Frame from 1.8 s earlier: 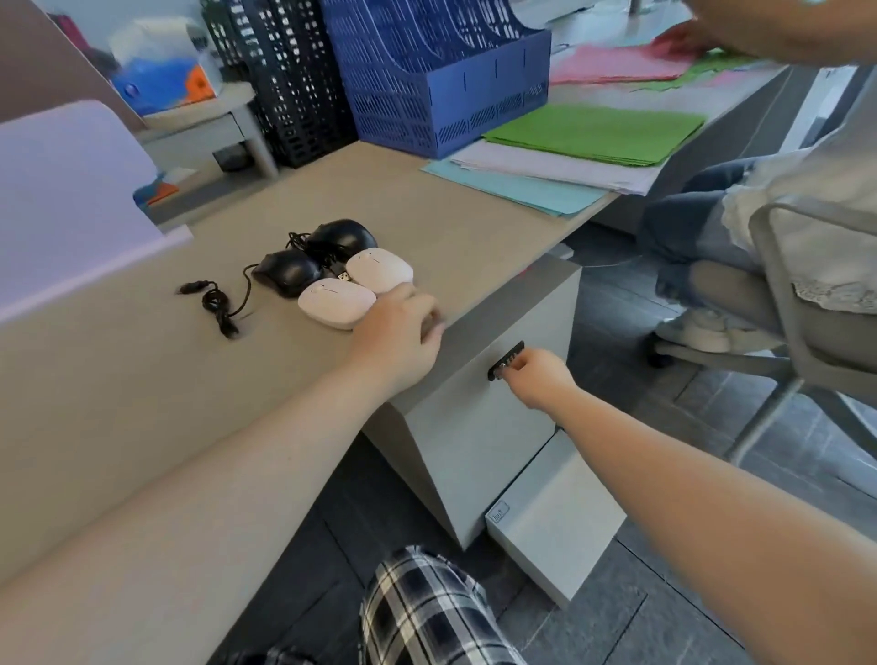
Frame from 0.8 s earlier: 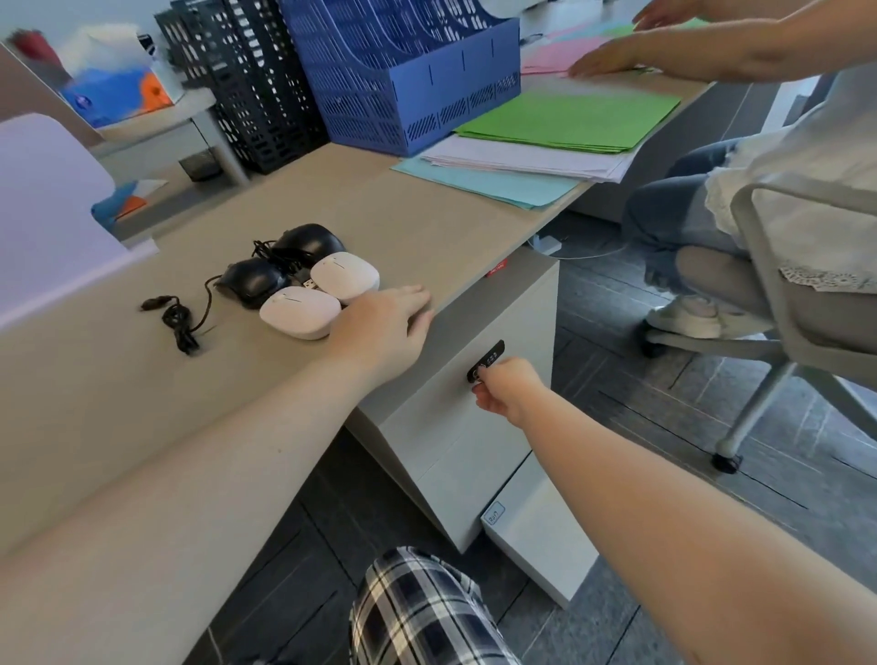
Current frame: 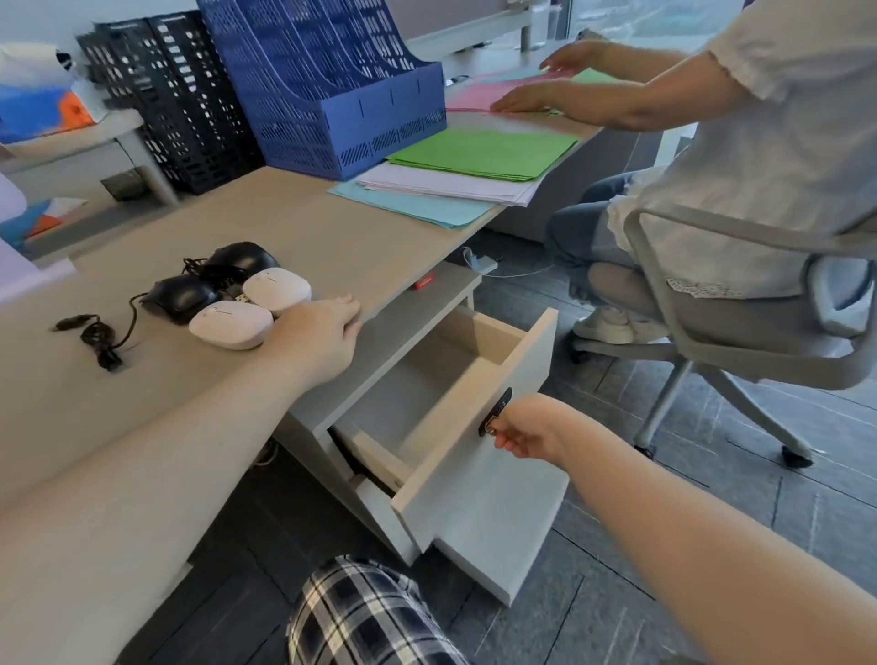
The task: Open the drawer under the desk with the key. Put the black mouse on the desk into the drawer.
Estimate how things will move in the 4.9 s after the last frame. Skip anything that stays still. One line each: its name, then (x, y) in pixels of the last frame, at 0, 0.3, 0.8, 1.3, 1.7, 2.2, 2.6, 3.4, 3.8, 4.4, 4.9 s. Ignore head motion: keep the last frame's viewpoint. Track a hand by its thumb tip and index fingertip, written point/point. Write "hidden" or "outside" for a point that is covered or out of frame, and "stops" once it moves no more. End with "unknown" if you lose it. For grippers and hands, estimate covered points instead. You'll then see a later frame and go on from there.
grey wooden drawer: (445, 411) (465, 426) (467, 426) (492, 449) (514, 464) (505, 442) stops
small drawer key: (492, 428) (529, 452) (644, 521) stops
black wired mouse: (181, 298) (181, 298) (181, 298) (181, 298) (181, 298) (181, 298) (188, 300) (203, 303) (177, 309) (172, 321) (137, 241)
black wired mouse: (240, 262) (240, 262) (240, 262) (240, 262) (240, 262) (240, 262) (240, 262) (223, 263) (229, 265) (223, 267) (218, 195)
left hand: (353, 320)/(348, 325) (357, 338)/(354, 312) (352, 339)/(357, 303) (352, 338)/(359, 298) (346, 335)/(348, 317) (353, 328)/(347, 327) (180, 255)/(192, 261) (211, 280)/(182, 286) (193, 271)/(167, 290) (177, 296)/(142, 296) (169, 237)/(121, 223)
right hand: (502, 428)/(495, 436) (534, 448)/(528, 454) (550, 416)/(535, 389) (555, 428)/(581, 439) (595, 441)/(617, 464) (547, 412)/(558, 424) (345, 259)/(362, 275) (217, 269)/(213, 234) (219, 276)/(222, 244) (208, 281)/(219, 251) (202, 217)/(221, 180)

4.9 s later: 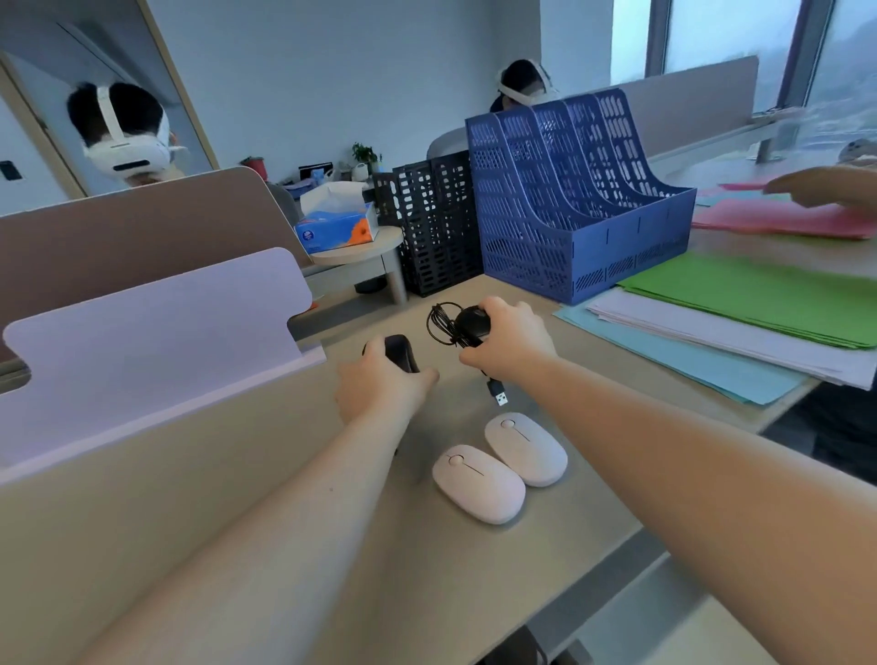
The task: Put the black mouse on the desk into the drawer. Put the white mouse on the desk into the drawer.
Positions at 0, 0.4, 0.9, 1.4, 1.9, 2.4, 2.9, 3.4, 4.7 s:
black wired mouse: (399, 363) (514, 405) outside (670, 629) (649, 611) (656, 635) (664, 645) (675, 657) (670, 657)
black wired mouse: (477, 328) (603, 356) outside (737, 590) (698, 592) (697, 597) (697, 595) (703, 599) (710, 606)
left hand: (430, 367)/(390, 344) (562, 422)/(502, 379) outside/(749, 616) (736, 636)/(634, 618) (699, 615)/(593, 582) (680, 611)/(598, 612) (672, 609)/(601, 613) (675, 620)/(602, 603) (547, 508)/(438, 442)
right hand: (461, 351)/(481, 312) (578, 390)/(601, 331) outside/(842, 590) (727, 619)/(720, 545) (690, 622)/(691, 564) (686, 616)/(695, 576) (678, 605)/(696, 575) (685, 589)/(695, 569) (524, 446)/(536, 400)

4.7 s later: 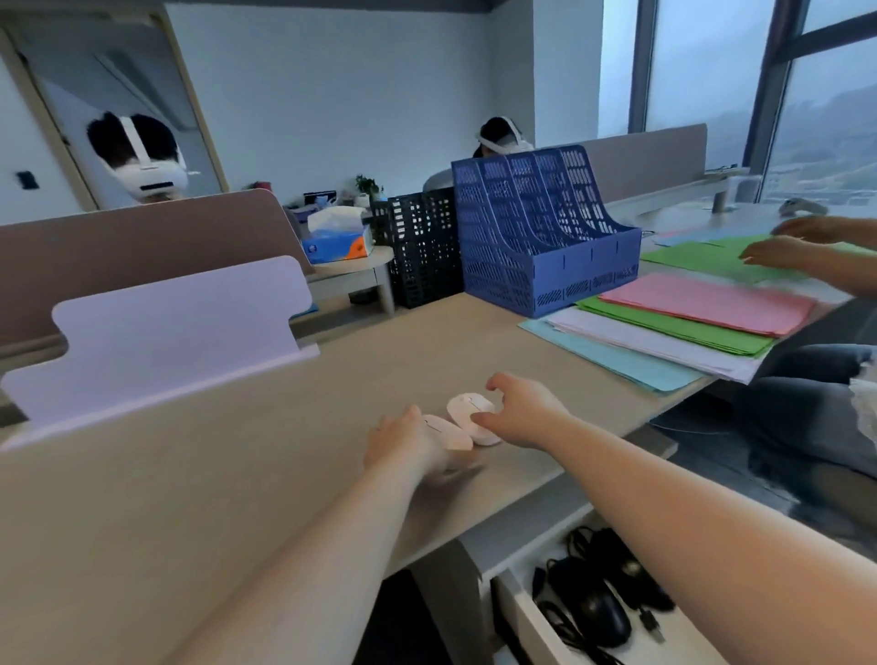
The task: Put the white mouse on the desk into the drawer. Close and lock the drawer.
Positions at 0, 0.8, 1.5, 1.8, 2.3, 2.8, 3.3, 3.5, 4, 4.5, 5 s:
grey wooden drawer: (630, 610) (630, 610) (630, 610) (630, 610) (630, 610) (630, 610) (630, 610) (630, 610) (630, 610) (630, 610) (669, 653)
white wireless mouse: (443, 435) (434, 444) (482, 448) (599, 542) outside outside outside outside outside outside outside
white wireless mouse: (476, 417) (481, 412) (550, 402) (690, 507) (767, 654) (726, 662) outside outside outside stops
left hand: (486, 456)/(408, 412) (440, 424)/(419, 424) (510, 431)/(457, 423) (641, 522)/(557, 482) outside/(644, 636) outside/(613, 622) outside/(613, 635) outside/(614, 636) outside/(619, 636) (651, 555)/(635, 560) (538, 477)/(518, 475)
right hand: (472, 411)/(487, 380) (468, 409)/(486, 384) (532, 417)/(550, 382) (646, 501)/(663, 475) (729, 650)/(721, 595) (695, 663)/(685, 618) outside/(685, 605) outside/(680, 604) (684, 625)/(688, 596) (830, 592)/(825, 604) outside

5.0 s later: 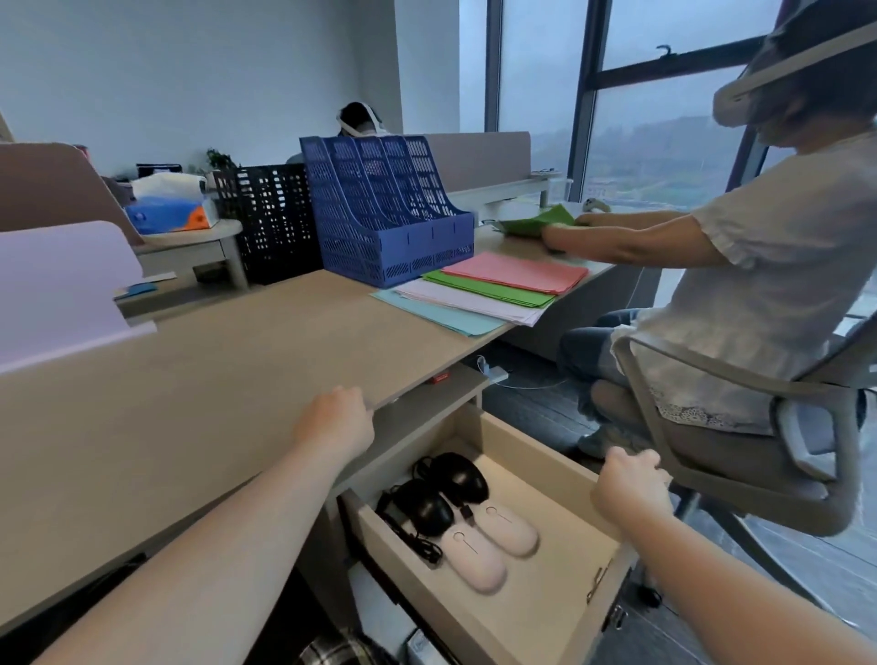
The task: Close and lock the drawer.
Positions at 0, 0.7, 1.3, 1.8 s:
grey wooden drawer: (500, 548) (457, 515) (421, 502) (413, 494)
left hand: (369, 405)/(354, 408) (381, 398)/(365, 388) (367, 388)/(365, 383) (369, 381)/(367, 376)
right hand: (618, 486)/(619, 470) (557, 455)/(562, 443) (459, 446)/(455, 444) (446, 440)/(440, 432)

